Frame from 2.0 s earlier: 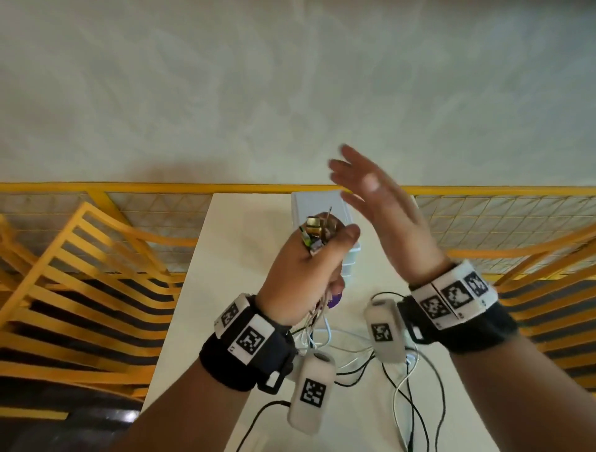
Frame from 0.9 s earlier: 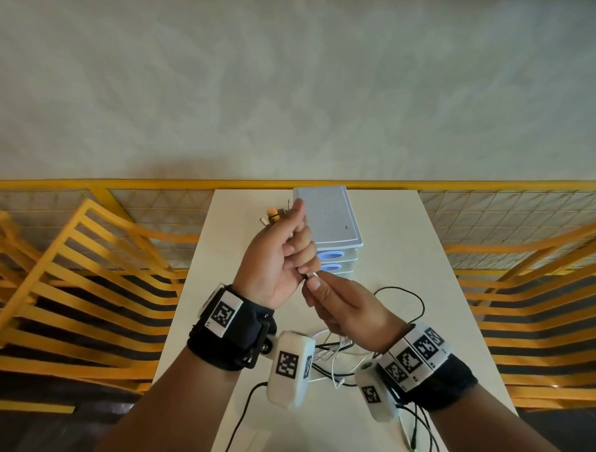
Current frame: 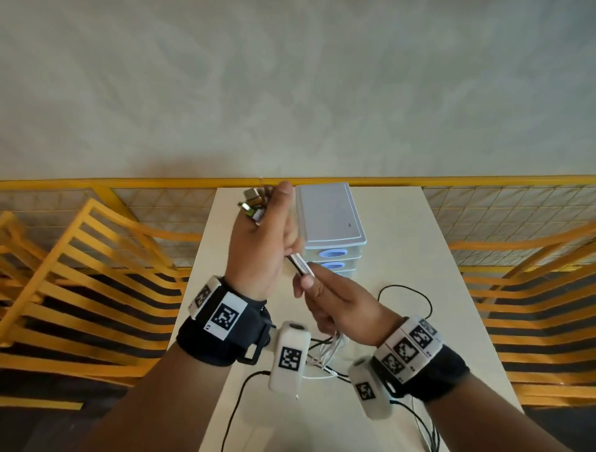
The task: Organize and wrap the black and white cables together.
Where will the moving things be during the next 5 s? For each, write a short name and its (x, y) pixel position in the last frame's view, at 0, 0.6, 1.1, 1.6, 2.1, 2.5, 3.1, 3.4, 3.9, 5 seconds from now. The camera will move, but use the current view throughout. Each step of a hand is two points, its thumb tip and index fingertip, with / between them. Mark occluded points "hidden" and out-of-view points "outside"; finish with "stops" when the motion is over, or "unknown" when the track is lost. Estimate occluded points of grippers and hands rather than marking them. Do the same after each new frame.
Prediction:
bundle of black and white cables: (302, 267) (303, 291) (341, 324) (347, 345) (345, 348) (342, 343) (347, 349) (349, 353) (345, 346) (315, 280)
left hand: (290, 186)/(281, 226) (313, 232)/(297, 247) (342, 330)/(318, 294) (310, 328)/(301, 317) (303, 308)/(304, 319) (319, 344)/(301, 337) (334, 310)/(353, 257) (334, 317)/(352, 251) (326, 368)/(353, 256) (313, 223)/(321, 248)
right hand: (304, 274)/(301, 298) (305, 287)/(327, 317) (338, 284)/(316, 310) (313, 317)/(314, 335) (307, 338)/(316, 350) (306, 321)/(308, 343) (313, 330)/(314, 341) (309, 328)/(315, 340) (312, 318)/(318, 337) (320, 296)/(332, 316)

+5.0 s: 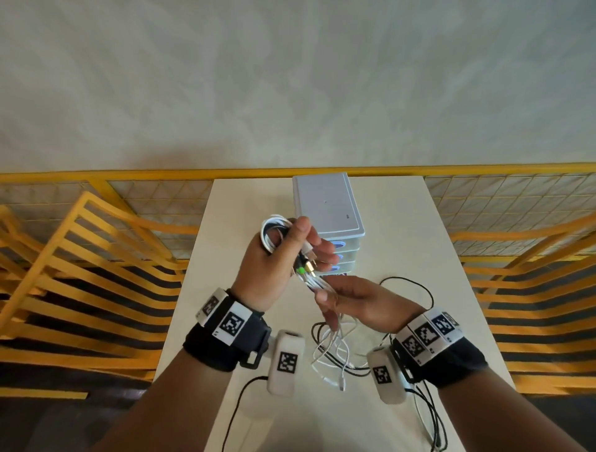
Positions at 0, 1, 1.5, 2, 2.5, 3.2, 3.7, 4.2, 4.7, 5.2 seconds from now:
bundle of black and white cables: (309, 275) (317, 302) (331, 331) (333, 334) (331, 332) (336, 277) (327, 275) (300, 265) (333, 308) (331, 320)
left hand: (306, 216)/(314, 243) (302, 288)/(320, 276) (323, 319)/(311, 315) (322, 351)/(310, 333) (324, 339)/(352, 275) (334, 319)/(327, 280) (354, 253)/(349, 269) (319, 248)/(313, 270) (328, 306)/(331, 302) (320, 320)/(316, 320)
right hand: (315, 292)/(327, 312) (327, 286)/(338, 311) (321, 321)/(327, 329) (330, 336)/(333, 344) (335, 332)/(328, 338) (335, 283)/(333, 301) (321, 288)/(325, 310) (332, 311)/(346, 333) (338, 308)/(341, 328) (336, 315)/(335, 328)

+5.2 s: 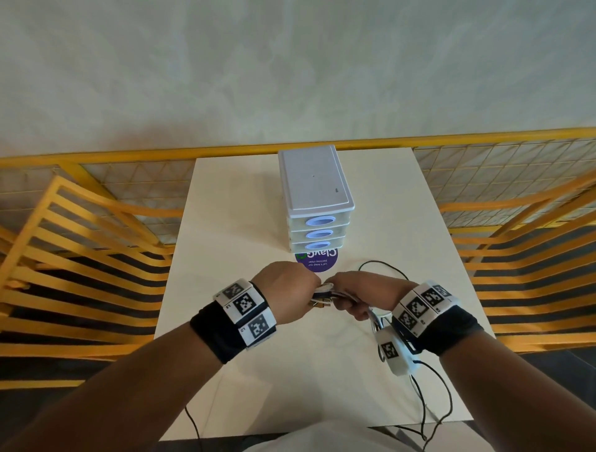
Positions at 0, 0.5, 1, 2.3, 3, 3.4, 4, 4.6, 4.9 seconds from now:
bundle of black and white cables: (323, 294) (327, 297) (326, 303) (330, 301) (323, 254) (319, 248) (289, 244) (315, 278) (321, 293)
left hand: (312, 295)/(308, 295) (304, 302)/(300, 297) (311, 303)/(337, 241) (322, 309)/(355, 246) (359, 268)/(355, 222) (337, 233)/(342, 236) (309, 231)/(306, 246) (310, 290)/(302, 285) (321, 300)/(316, 304)
right hand: (328, 289)/(327, 302) (307, 309)/(313, 315) (307, 325)/(308, 319) (316, 319)/(318, 321) (314, 278)/(324, 286) (310, 279)/(328, 295) (318, 303)/(341, 312) (321, 287)/(328, 304) (339, 289)/(330, 312)

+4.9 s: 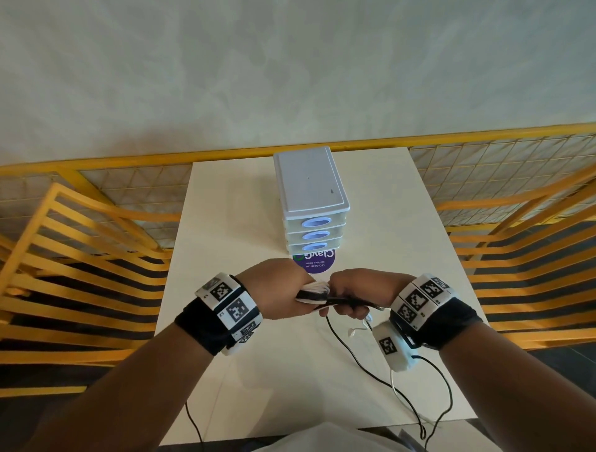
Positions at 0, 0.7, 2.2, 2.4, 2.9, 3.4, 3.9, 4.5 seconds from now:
bundle of black and white cables: (317, 294) (317, 292) (326, 307) (324, 308) (324, 309) (323, 288) (327, 251) (323, 259)
left hand: (316, 302)/(311, 306) (312, 302)/(309, 295) (323, 311)/(343, 246) (326, 332)/(341, 259) (317, 319)/(341, 252) (338, 308)/(339, 238) (330, 294)/(314, 254) (308, 245)/(325, 238)
right hand: (335, 290)/(326, 313) (329, 296)/(322, 303) (326, 310)/(326, 314) (327, 314)/(326, 318) (326, 324)/(326, 327) (337, 307)/(332, 313) (327, 274)/(324, 276) (318, 286)/(312, 285)

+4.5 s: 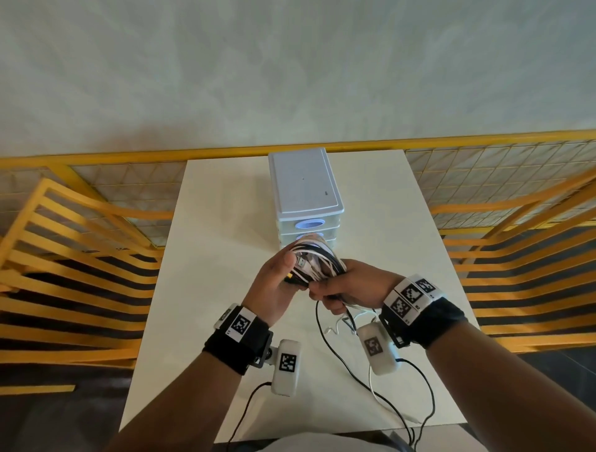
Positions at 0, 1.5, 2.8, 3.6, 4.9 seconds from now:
bundle of black and white cables: (315, 263) (297, 247) (320, 285) (335, 309) (323, 314)
left hand: (300, 249)/(317, 241) (309, 238)/(308, 226) (314, 289)/(313, 285) (319, 297)/(318, 300) (319, 312)/(363, 255)
right hand: (309, 289)/(304, 289) (302, 291)/(325, 309) (339, 273)/(341, 290) (321, 304)/(325, 319) (316, 318)/(312, 312)

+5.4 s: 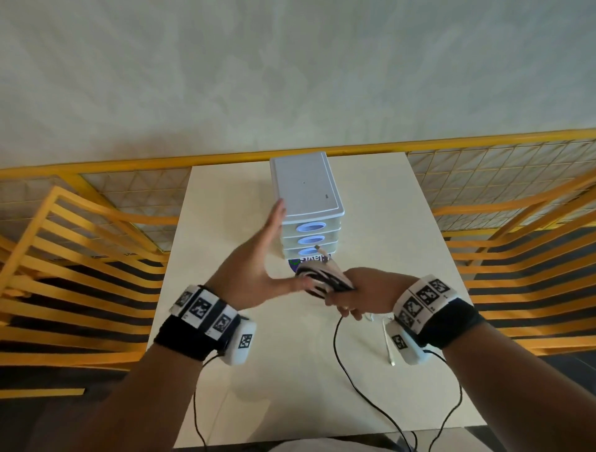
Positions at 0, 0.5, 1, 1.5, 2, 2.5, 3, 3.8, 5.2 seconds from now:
bundle of black and white cables: (324, 278) (307, 258) (303, 255) (282, 252) (321, 283) (327, 305) (317, 307) (321, 304) (280, 230)
left hand: (310, 284)/(280, 200) (330, 261)/(338, 234) (327, 250)/(325, 240) (303, 255)/(297, 245) (305, 290)/(304, 288) (313, 307)/(312, 301) (303, 317)/(325, 257) (321, 328)/(340, 255) (298, 220)/(297, 212)
right hand: (329, 298)/(336, 307) (304, 278)/(310, 290) (301, 292)/(312, 294) (328, 288)/(343, 305) (337, 280)/(327, 304) (312, 289)/(327, 310) (323, 322)/(323, 322) (323, 319)/(323, 321) (316, 272)/(326, 296)

